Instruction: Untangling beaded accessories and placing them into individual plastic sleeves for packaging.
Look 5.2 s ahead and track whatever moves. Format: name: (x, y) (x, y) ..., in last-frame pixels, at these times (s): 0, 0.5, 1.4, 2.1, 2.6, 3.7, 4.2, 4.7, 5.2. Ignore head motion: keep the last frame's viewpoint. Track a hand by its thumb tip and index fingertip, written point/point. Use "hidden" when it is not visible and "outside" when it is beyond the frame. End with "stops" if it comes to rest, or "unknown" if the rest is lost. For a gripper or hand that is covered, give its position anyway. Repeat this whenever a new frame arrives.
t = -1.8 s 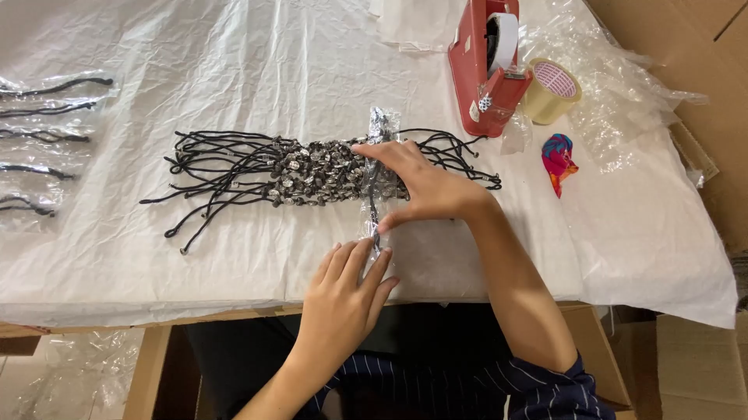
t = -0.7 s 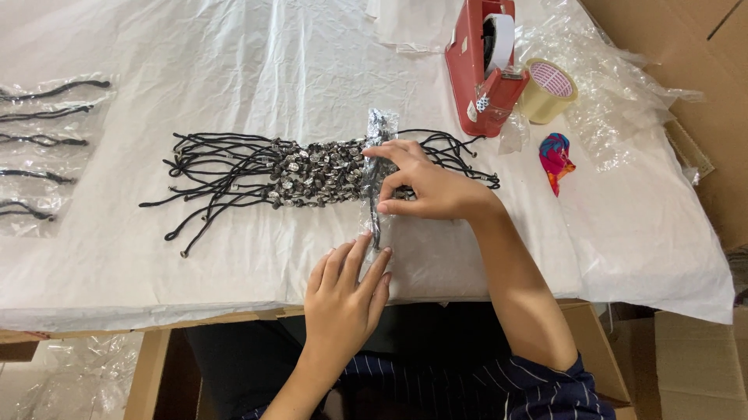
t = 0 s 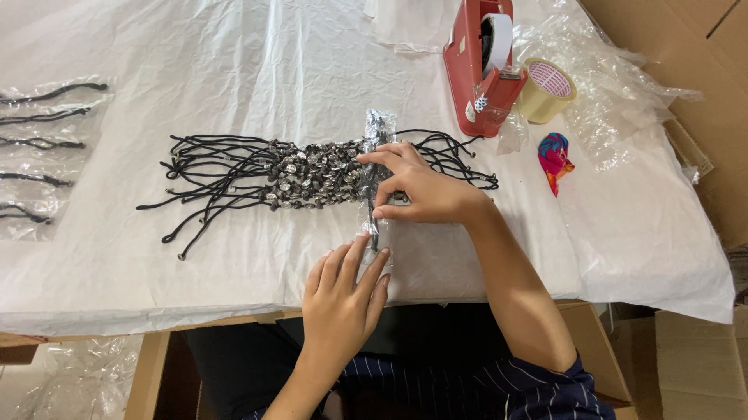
beaded cord necklace in clear plastic sleeve: (373, 196) (371, 195) (374, 193) (374, 193) (373, 194) (380, 243) (319, 257) (334, 259) outside
left hand: (386, 274)/(385, 252) (386, 274)/(386, 251) (382, 273)/(386, 252) (382, 273)/(387, 252) (380, 273)/(387, 252) (380, 335)/(378, 324) (268, 339)/(271, 333) (352, 257)/(335, 192) outside
right hand: (373, 217)/(381, 218) (373, 235)/(386, 221) (374, 226)/(385, 200) (367, 205)/(383, 199) (374, 206)/(382, 198) (420, 172)/(363, 155) (377, 191)/(374, 171) (369, 203)/(358, 183) (367, 159)/(357, 157)

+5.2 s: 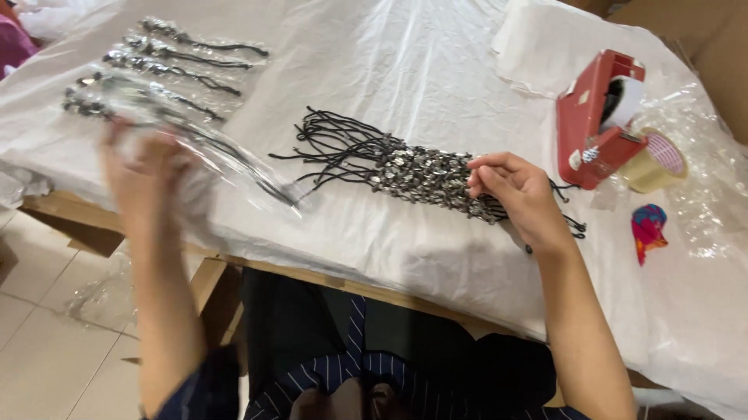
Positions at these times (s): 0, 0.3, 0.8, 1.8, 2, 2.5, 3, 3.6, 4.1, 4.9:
beaded cord necklace in clear plastic sleeve: (193, 134) (96, 107) (120, 111) (273, 126) stops
black cord necklace with silver beads: hidden hidden hidden hidden hidden hidden (478, 150) (504, 148) (513, 140) (519, 117)
left hand: (168, 130)/(126, 119) (61, 105)/(3, 102) (96, 104)/outside (352, 143)/(362, 131) (442, 162)/(440, 158) (451, 151)/(448, 144) (451, 152)/(448, 147) (467, 148)/(472, 134) (479, 156)/(493, 129) (427, 109)/(428, 112)
right hand: (481, 170)/(470, 166) (471, 173)/(463, 173) (468, 176)/(460, 175) (526, 161)/(520, 152) (526, 162)/(520, 157) (503, 168)/(503, 154) (494, 162)/(498, 158) (541, 133)/(531, 135) (599, 125)/(590, 118) (626, 119)/(622, 117)

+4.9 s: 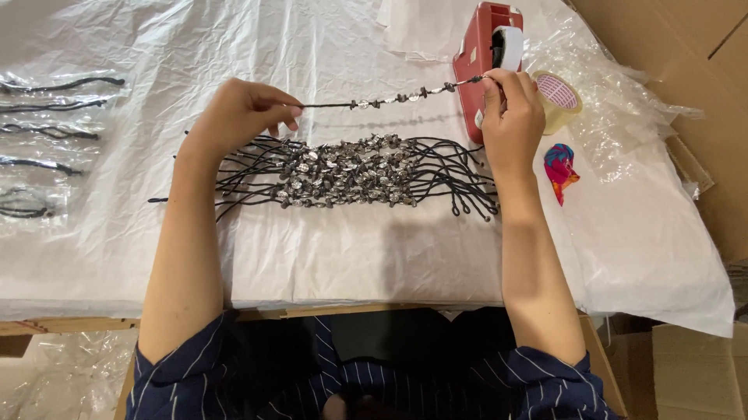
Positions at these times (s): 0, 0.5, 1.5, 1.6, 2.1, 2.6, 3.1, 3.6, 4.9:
black cord necklace with silver beads: (392, 99) (365, 110) (307, 118) (314, 122) (345, 140) (374, 145) stops
left hand: (297, 113)/(302, 115) (187, 41)/(190, 32) (128, 48)/(110, 44) (144, 40)/(118, 43) (304, 84)/(308, 78) (370, 139)/(372, 128) (374, 142)/(375, 129) (374, 140)/(376, 131) (373, 134)/(371, 122)
right hand: (489, 79)/(486, 77) (433, 119)/(433, 109) (449, 103)/(457, 96) (459, 92)/(470, 83) (453, 88)/(459, 66) (383, 136)/(384, 125) (374, 150)/(378, 136) (379, 141)/(380, 135) (381, 135)/(379, 129)

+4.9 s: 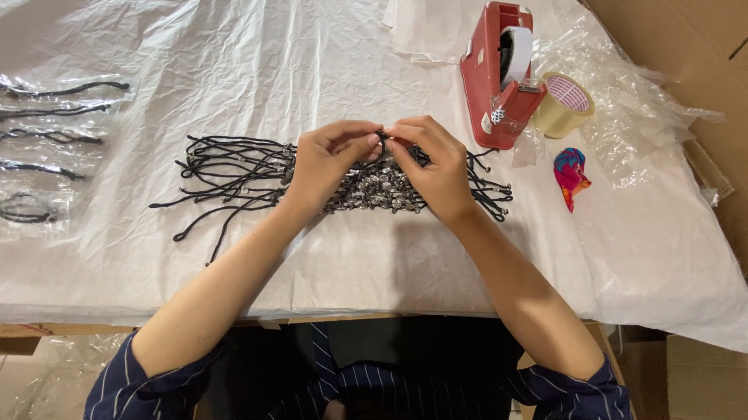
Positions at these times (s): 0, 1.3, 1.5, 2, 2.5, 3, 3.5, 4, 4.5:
black cord necklace with silver beads: (376, 154) (372, 155) (370, 157) (386, 135) (387, 119) (428, 130) (407, 114) (332, 132) (387, 150)
left hand: (379, 137)/(377, 125) (379, 141)/(379, 125) (377, 145)/(382, 130) (374, 152)/(373, 142) (355, 119)/(344, 118) (366, 170)/(370, 136) (340, 128)/(357, 122) (303, 89)/(309, 88) (386, 158)/(389, 132)
right hand: (386, 139)/(384, 133) (385, 143)/(382, 138) (388, 143)/(384, 142) (457, 101)/(455, 95) (524, 76)/(525, 70) (546, 69)/(542, 67) (520, 77)/(516, 76) (451, 102)/(460, 81) (385, 151)/(373, 104)

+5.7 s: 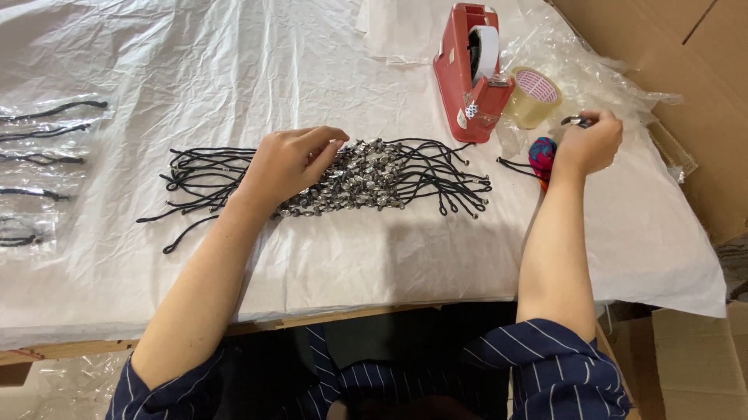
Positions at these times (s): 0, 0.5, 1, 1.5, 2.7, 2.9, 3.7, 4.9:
black cord necklace with silver beads: (567, 125) (618, 103) (545, 102) (480, 106) (391, 156) (400, 144) (410, 146) (380, 167)
empty clear plastic sleeve: hidden (596, 52) (451, 57) (371, 97) (320, 91) (365, 114) (345, 108) (282, 95)
left hand: (337, 142)/(344, 142) (337, 140)/(344, 140) (347, 149)/(352, 129) (260, 78)/(271, 60) (304, 110)/(294, 103) (350, 145)/(345, 127) (328, 115)/(332, 115) (293, 100)/(294, 87)
right hand: (589, 136)/(581, 116) (646, 73)/(650, 61) (543, 60)/(538, 60) (463, 77)/(465, 78) (365, 140)/(352, 104) (377, 125)/(363, 110) (386, 142)/(393, 124) (343, 165)/(345, 177)

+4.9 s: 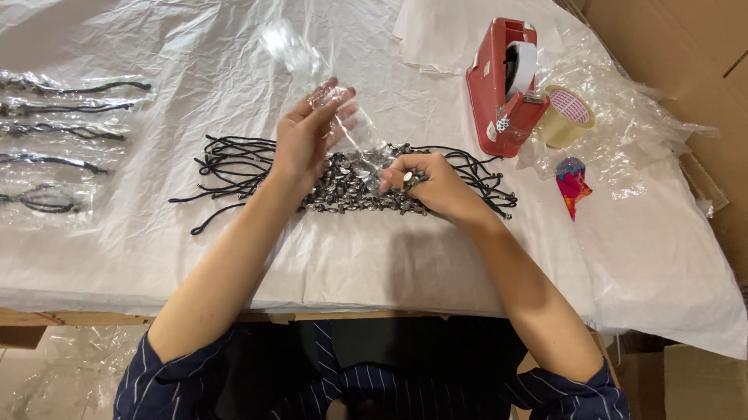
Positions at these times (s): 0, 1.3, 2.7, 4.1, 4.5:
black cord necklace with silver beads: (415, 177) (426, 161) (409, 172) (410, 148) (408, 150)
empty clear plastic sleeve: (327, 99) (343, 105) (310, 97) (328, 104) (338, 106)
left hand: (336, 104)/(337, 91) (381, 151)/(375, 110) (353, 113)/(344, 92) (375, 130)/(366, 102) (390, 144)/(378, 97)
right hand: (379, 171)/(379, 183) (400, 147)/(404, 147) (407, 178)/(398, 154) (401, 145)/(409, 136) (397, 148)/(407, 143)

